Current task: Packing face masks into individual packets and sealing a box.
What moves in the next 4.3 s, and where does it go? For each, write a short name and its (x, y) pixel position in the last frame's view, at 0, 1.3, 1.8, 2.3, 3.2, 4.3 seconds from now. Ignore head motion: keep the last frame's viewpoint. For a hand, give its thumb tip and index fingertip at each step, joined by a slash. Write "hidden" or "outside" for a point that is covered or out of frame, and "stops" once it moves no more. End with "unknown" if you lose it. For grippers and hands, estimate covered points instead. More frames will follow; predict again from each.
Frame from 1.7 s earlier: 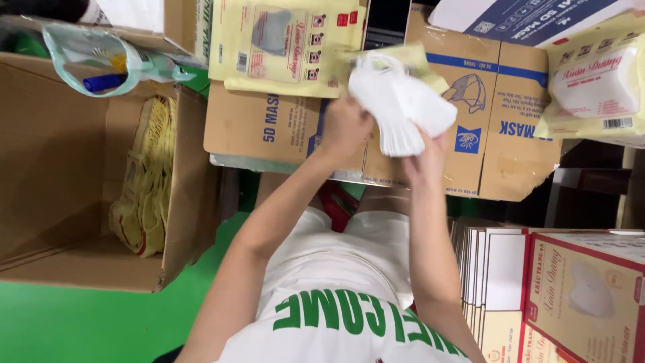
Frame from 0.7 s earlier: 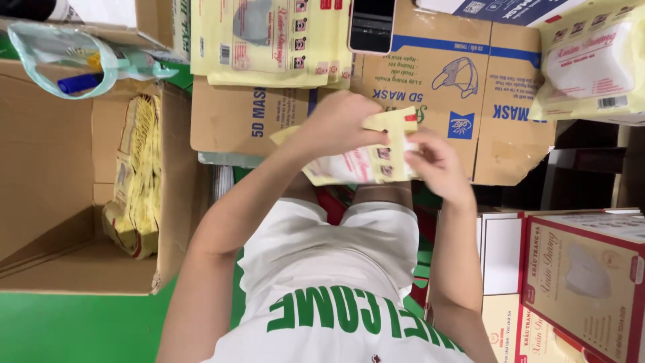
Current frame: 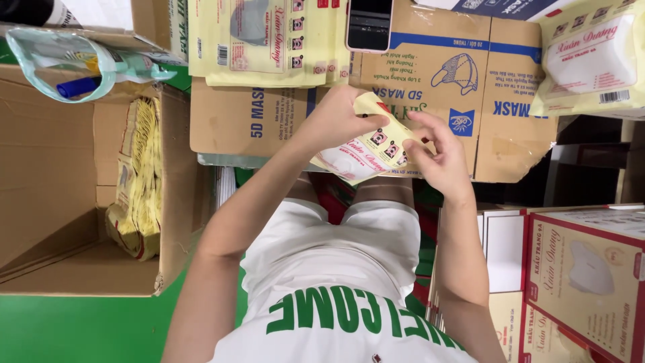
yellow mask packet: (365, 146) (594, 42) stops
left hand: (384, 121)/(385, 115) (394, 159)/(398, 136) (388, 155)/(395, 133) stops
right hand: (407, 146)/(414, 113) (468, 85)/(471, 70) (400, 117)/(401, 112) stops

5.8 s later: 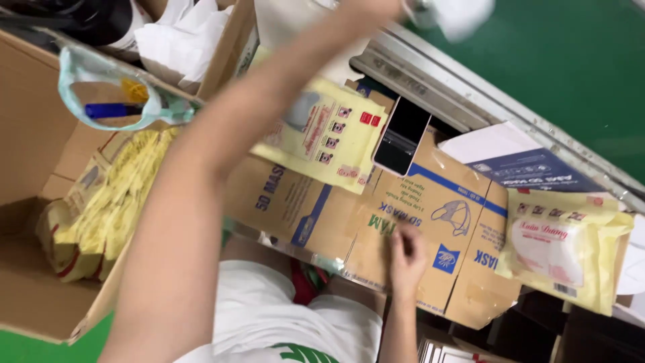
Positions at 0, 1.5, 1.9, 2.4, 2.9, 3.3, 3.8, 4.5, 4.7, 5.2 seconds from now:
stack of white face masks: (453, 14) (402, 234) (422, 236) (397, 233) (403, 249) (417, 279) (410, 258) (336, 258) (348, 248) (352, 261)
yellow mask packet: (314, 123) (314, 123) (314, 123) (292, 122) (361, 185) (388, 260) (349, 256) (349, 251) (365, 237) (363, 249)
yellow mask packet: hidden hidden hidden hidden (418, 209) (436, 280) stops
left hand: (426, 24)/outside (380, 249)/(394, 210) (363, 204)/(366, 190) (340, 146)/(330, 144) (379, 220)/(377, 216) (391, 269)/(395, 244) (377, 257)/(373, 240) (385, 247)/(382, 236) (396, 220)/(386, 220) (400, 250)/(398, 236)
right hand: (396, 232)/(409, 221) (385, 258)/(424, 236) (414, 253)/(432, 242) (400, 254)/(416, 243) (412, 257)/(431, 251) (418, 276)/(439, 271) (421, 267)/(427, 250) (387, 274)/(381, 262) (403, 266)/(410, 246) (401, 259)/(402, 252)

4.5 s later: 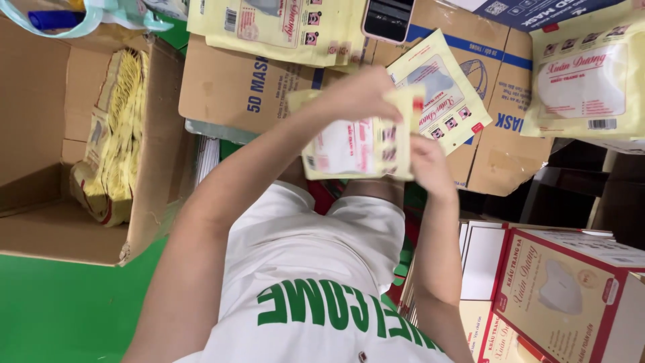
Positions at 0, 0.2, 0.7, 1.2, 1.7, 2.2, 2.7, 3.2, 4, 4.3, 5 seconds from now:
stack of white face masks: (346, 147) (354, 131) (363, 146) hidden hidden hidden hidden hidden hidden hidden hidden
yellow mask packet: (358, 139) (372, 118) (373, 135) (570, 77) (578, 75) stops
yellow mask packet: (436, 91) (436, 91) (436, 91) (436, 91) (436, 91) (436, 91) (436, 91) (396, 138) (252, 26) (252, 26) (250, 3)
left hand: (393, 118)/(390, 109) (400, 81)/(390, 88) (411, 116)/(406, 104) (408, 124)/(404, 84) (372, 138)/(376, 121) (360, 146)/(357, 125) (362, 142)/(347, 106) (347, 113)/(355, 88) (377, 129)/(380, 102) (376, 126)/(380, 100) (323, 42)/(288, 1)
right hand: (403, 154)/(394, 144) (417, 138)/(422, 114) (415, 133)/(416, 126) (581, 103)/(620, 72) (458, 99)/(465, 81) (469, 92)/(479, 80) (466, 96)/(477, 83) (464, 96)/(475, 84) (460, 97)/(468, 86) stops

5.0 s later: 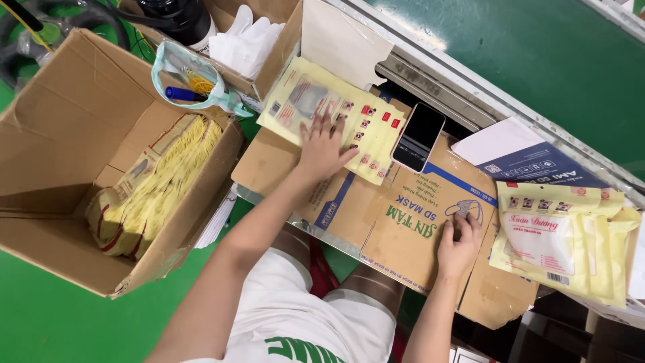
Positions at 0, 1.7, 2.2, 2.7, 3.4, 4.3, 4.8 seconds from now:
yellow mask packet: (314, 111) (332, 115) (332, 115) (332, 115) (332, 115) (332, 115) (345, 106)
stack of white face masks: hidden hidden (460, 10) (444, 198) (422, 211) (429, 212) (437, 218)
right hand: (449, 223)/(456, 217) (452, 219)/(457, 212) (443, 228)/(443, 223) (425, 224)/(437, 209) (406, 229)/(472, 217) (427, 230)/(439, 227) (438, 233)/(446, 226)

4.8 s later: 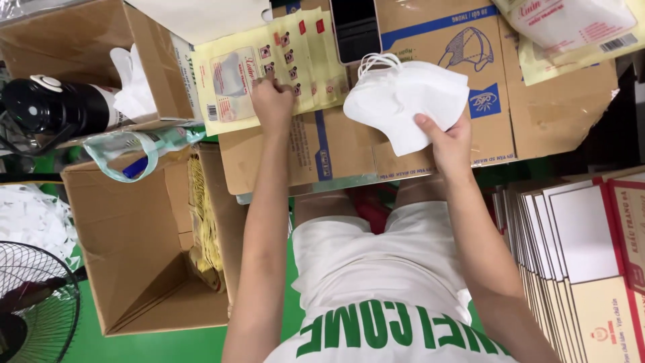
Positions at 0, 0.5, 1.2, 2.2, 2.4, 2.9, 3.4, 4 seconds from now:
yellow mask packet: (250, 77) (308, 90) (366, 151) (366, 161) (365, 169) (396, 123) outside outside
stack of white face masks: (408, 101) (402, 102) (405, 163) (355, 180) (358, 184) (397, 138) hidden hidden
left hand: (279, 82)/(274, 72) (356, 118)/(352, 107) (372, 167)/(374, 132) (355, 131)/(358, 127) (366, 149)/(364, 141) (350, 108)/(353, 105) (385, 132)/(382, 110) (380, 129)/(382, 110)
right hand: (419, 117)/(427, 99) (412, 121)/(430, 91) (410, 163)/(405, 143) (412, 157)/(411, 145) (403, 162)/(399, 156) (424, 148)/(436, 105) (522, 9)/outside (406, 81)/(407, 62)

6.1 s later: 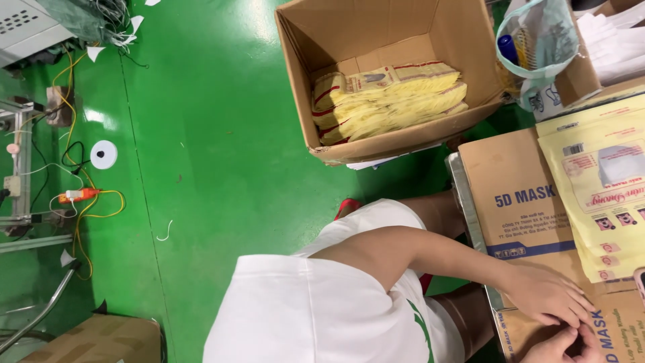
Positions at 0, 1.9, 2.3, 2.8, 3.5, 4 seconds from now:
stack of white face masks: hidden outside outside (585, 353) outside outside
left hand: (558, 327)/(574, 329) outside outside (546, 343)/(640, 339) (603, 243)/(618, 238) (608, 235)/(616, 218)
right hand: (570, 332)/(582, 329) (564, 327)/(575, 328) outside (541, 338)/outside outside outside

